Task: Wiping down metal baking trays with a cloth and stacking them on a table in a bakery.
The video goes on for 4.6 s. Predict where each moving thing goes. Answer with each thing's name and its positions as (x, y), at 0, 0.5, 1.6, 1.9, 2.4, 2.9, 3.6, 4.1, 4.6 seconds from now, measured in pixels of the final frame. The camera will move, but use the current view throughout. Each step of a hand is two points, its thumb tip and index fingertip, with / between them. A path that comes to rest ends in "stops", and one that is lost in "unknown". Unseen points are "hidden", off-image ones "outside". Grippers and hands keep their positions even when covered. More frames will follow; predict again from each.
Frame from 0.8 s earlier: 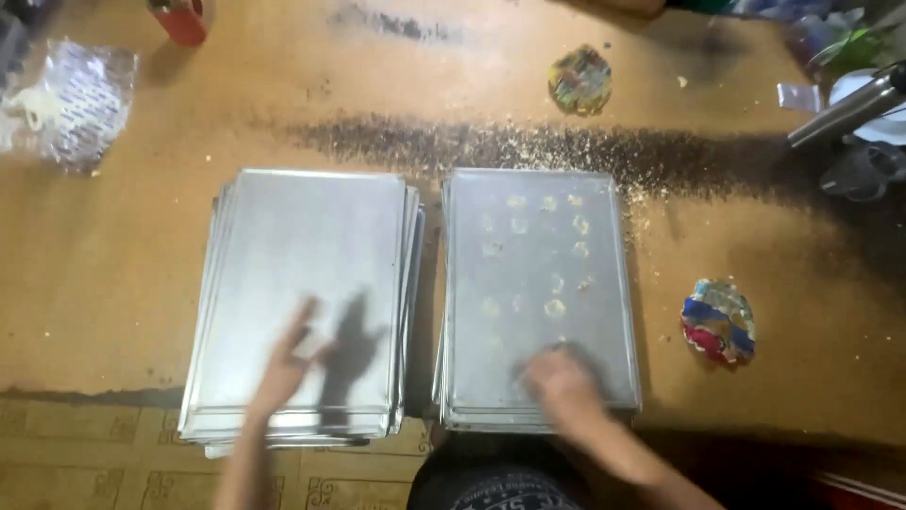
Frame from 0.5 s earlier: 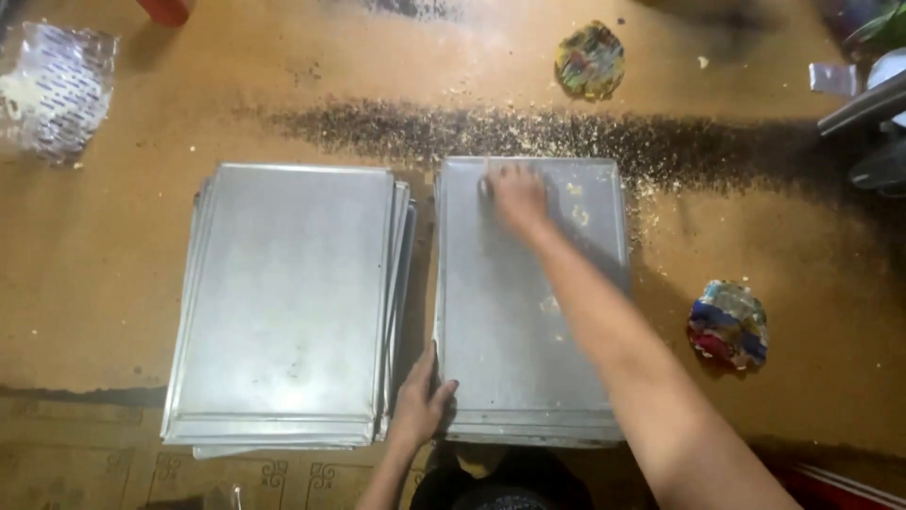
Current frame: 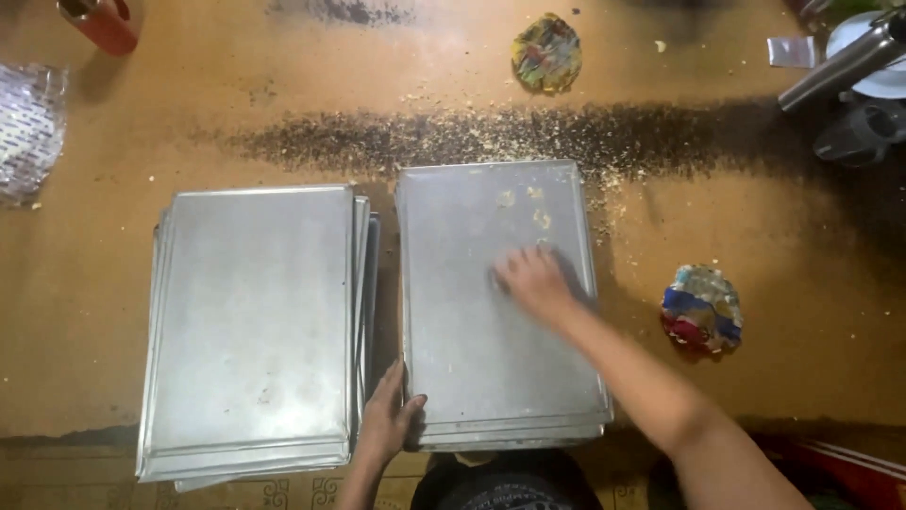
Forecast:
metal baking tray: (498, 293) (498, 293) (525, 196) (476, 229) (501, 296) (501, 296) (501, 296) (501, 296) (475, 287)
blue, red and beige cloth: (701, 310) (701, 310) (701, 310) (701, 310) (695, 271) (398, 207) (452, 405) (527, 166) (444, 242)
small dark scraper: (503, 276) (543, 300) (574, 210) (627, 309) (638, 314) stops
left hand: (422, 397)/(400, 356) (424, 405)/(403, 361) (547, 331)/(538, 277) (424, 332)/(407, 288) (425, 381)/(388, 349) (410, 400)/(397, 376) (449, 354)/(401, 311) (450, 349)/(404, 307) (378, 316)/(373, 309)
right hand: (507, 280)/(499, 272) (546, 306)/(540, 295) (593, 224)/(597, 230) (627, 325)/(635, 286) (696, 286)/(705, 271) (410, 214)/(415, 203) (464, 440)/(465, 422) (533, 174)/(534, 161) (446, 265)/(444, 251)

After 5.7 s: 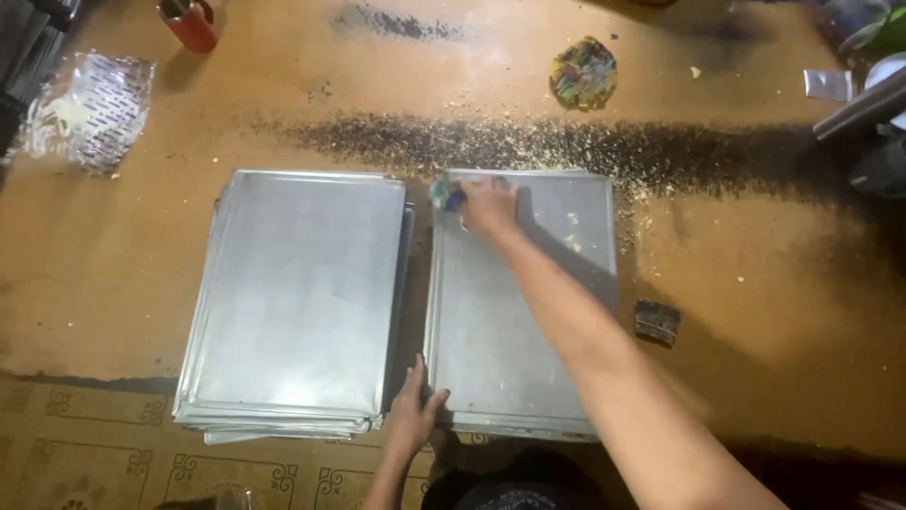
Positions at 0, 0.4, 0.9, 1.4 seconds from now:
blue, red and beige cloth: (452, 195) (549, 386) (619, 315) (497, 191)
left hand: (448, 392)/(418, 353) (457, 387)/(426, 348) (506, 328)/(469, 299) (495, 332)/(465, 302)
right hand: (463, 206)/(458, 187) (553, 415)/(531, 412) (629, 314)/(606, 323) (488, 209)/(476, 203)

